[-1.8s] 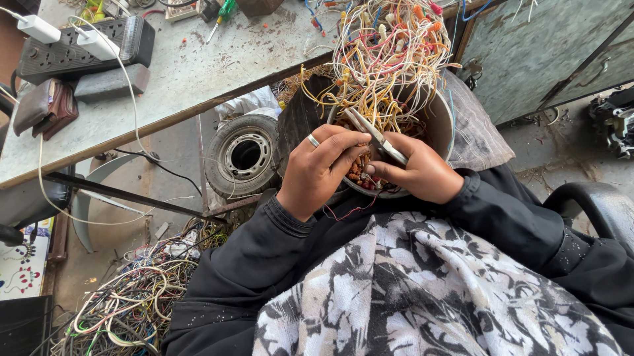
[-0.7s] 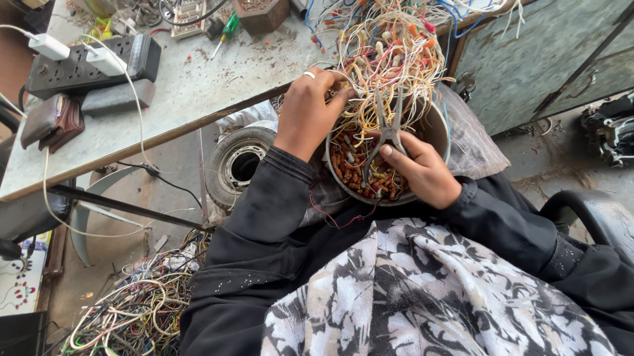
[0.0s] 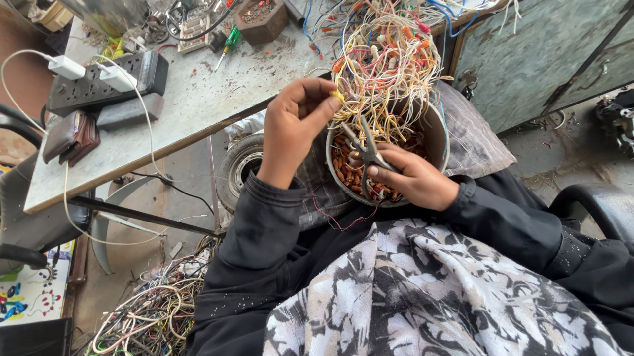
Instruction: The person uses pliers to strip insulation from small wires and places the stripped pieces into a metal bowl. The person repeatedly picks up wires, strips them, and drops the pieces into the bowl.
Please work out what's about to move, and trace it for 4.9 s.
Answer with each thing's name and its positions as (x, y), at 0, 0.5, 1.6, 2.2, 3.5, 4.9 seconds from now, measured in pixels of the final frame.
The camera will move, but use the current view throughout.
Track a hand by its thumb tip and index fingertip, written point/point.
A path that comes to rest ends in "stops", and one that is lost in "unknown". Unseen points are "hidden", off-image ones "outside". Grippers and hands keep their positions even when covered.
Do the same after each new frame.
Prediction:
metal needle-nose pliers: (371, 155) (373, 148) (382, 140) (382, 142) (378, 140) (383, 136)
tangled bundle of thin wires with connectors: (386, 65) (393, 67) (386, 72) (384, 76) (371, 72) (358, 78)
left hand: (335, 102)/(332, 89) (358, 133)/(353, 126) (370, 146)/(366, 137) (371, 148)/(363, 136) (364, 145)/(357, 138) (365, 151)/(358, 138)
right hand: (371, 172)/(358, 162) (374, 166)/(361, 154) (378, 153)/(380, 164) (377, 160)/(368, 149) (373, 160)/(366, 149) (372, 161)/(373, 162)

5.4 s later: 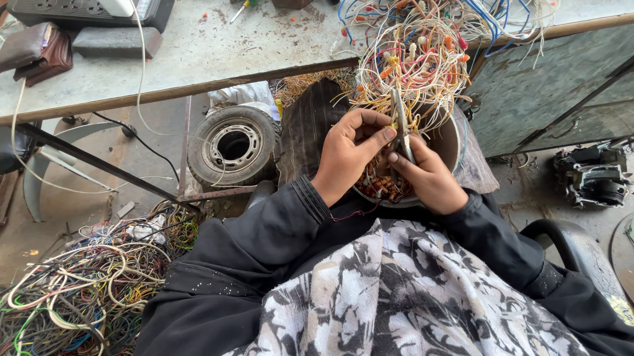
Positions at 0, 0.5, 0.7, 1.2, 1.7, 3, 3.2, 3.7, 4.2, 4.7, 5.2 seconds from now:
tangled bundle of thin wires with connectors: (412, 67) (412, 66) (413, 67) (414, 66) (413, 66) (422, 63) stops
right hand: (394, 158)/(386, 145) (397, 154)/(402, 144) (397, 154)/(403, 146) (395, 156)/(398, 146) (382, 170)/(400, 146) (391, 157)/(402, 148) (395, 156)/(401, 152) (400, 150)/(391, 140) (404, 149)/(395, 144) (401, 149)/(400, 148) (400, 146)/(393, 156)

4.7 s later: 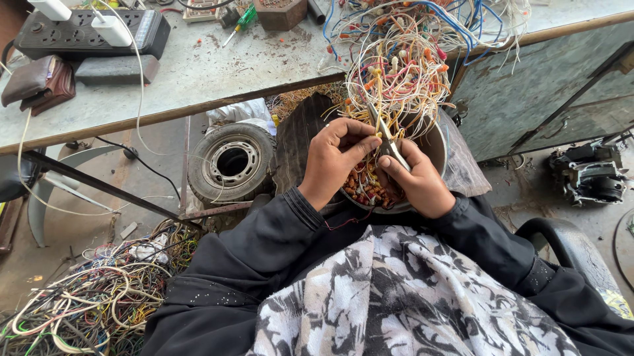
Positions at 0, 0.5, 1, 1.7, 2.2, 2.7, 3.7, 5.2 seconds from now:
metal needle-nose pliers: (386, 141) (380, 143) (381, 144) (377, 147) (372, 154) (367, 154) (372, 146) (373, 146)
left hand: (376, 142)/(371, 135) (370, 142)/(370, 132) (367, 142)/(368, 131) (365, 145)/(366, 135) (332, 119)/(330, 111) (338, 124)/(336, 111) (357, 145)/(357, 137) (361, 153)/(359, 142)
right hand: (384, 158)/(384, 158) (383, 155)/(377, 165) (379, 163)/(374, 158) (382, 156)/(379, 173) (373, 169)/(372, 174) (370, 177)/(374, 173) (375, 166)/(368, 160) (378, 167)/(367, 162)

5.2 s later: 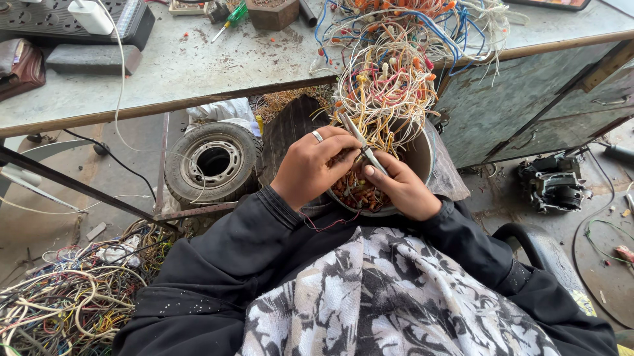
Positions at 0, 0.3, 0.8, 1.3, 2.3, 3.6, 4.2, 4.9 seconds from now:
left hand: (356, 154)/(355, 143) (352, 151)/(351, 141) (354, 152)/(354, 143) (354, 153)/(354, 143) (347, 166)/(363, 152) (362, 151)/(357, 140) (360, 151)/(355, 142) (358, 144)/(356, 134)
right hand: (369, 169)/(357, 164) (370, 171)/(358, 159) (369, 170)/(359, 154) (368, 174)/(360, 156) (380, 157)/(377, 180) (373, 168)/(374, 177) (383, 168)/(370, 176) (374, 172)/(358, 168)

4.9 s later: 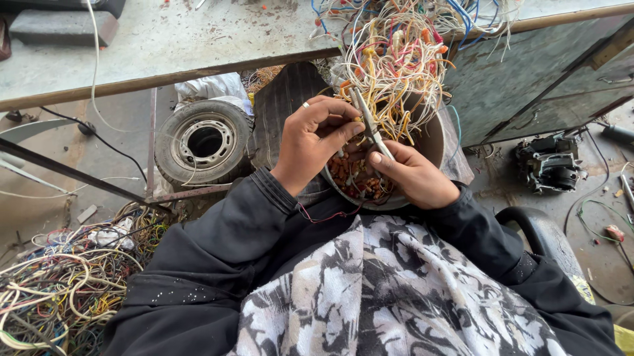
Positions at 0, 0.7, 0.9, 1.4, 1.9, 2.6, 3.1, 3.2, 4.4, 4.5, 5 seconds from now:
metal needle-nose pliers: (373, 134) (371, 134) (372, 134) (369, 135) (379, 121) (408, 121) stops
left hand: (358, 126)/(356, 114) (366, 135)/(359, 126) (361, 146)/(366, 130) (359, 137)/(357, 126) (344, 122)/(340, 117) (357, 121)/(357, 108) (339, 103)/(340, 93) (345, 109)/(343, 99) (362, 55)/(352, 54) (358, 68)/(353, 61) (362, 28)/(352, 29)
right hand: (374, 156)/(357, 151) (372, 153)/(371, 169) (378, 145)/(376, 170) (373, 147)/(366, 170) (395, 130)/(378, 161) (413, 141)/(393, 156) (411, 134)/(391, 152) (410, 135)/(391, 153) (404, 141)/(388, 156) stops

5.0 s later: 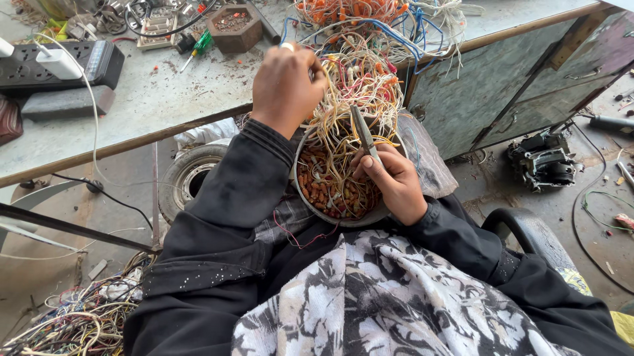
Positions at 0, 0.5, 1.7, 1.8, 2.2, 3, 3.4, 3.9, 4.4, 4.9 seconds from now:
metal needle-nose pliers: (367, 141) (366, 141) (343, 192) (343, 191) (340, 195) stops
tangled bundle of thin wires with connectors: (357, 93) (357, 94) (360, 94) (361, 88) (368, 90) (370, 89) (361, 93) stops
left hand: (318, 70)/(310, 72) (308, 49)/(308, 54) (346, 121)/(364, 81) (336, 118)/(350, 90) (339, 113)/(346, 110) (343, 99)/(344, 89) (338, 111)/(341, 108) (342, 106)/(346, 99) (327, 103)/(331, 100) (345, 96)/(350, 91)
right hand: (365, 161)/(358, 176) (366, 163)/(358, 176) (350, 207)/(348, 198) (350, 206)/(352, 197) (350, 208)/(351, 199) (349, 209)/(351, 199) (348, 206)/(348, 198) stops

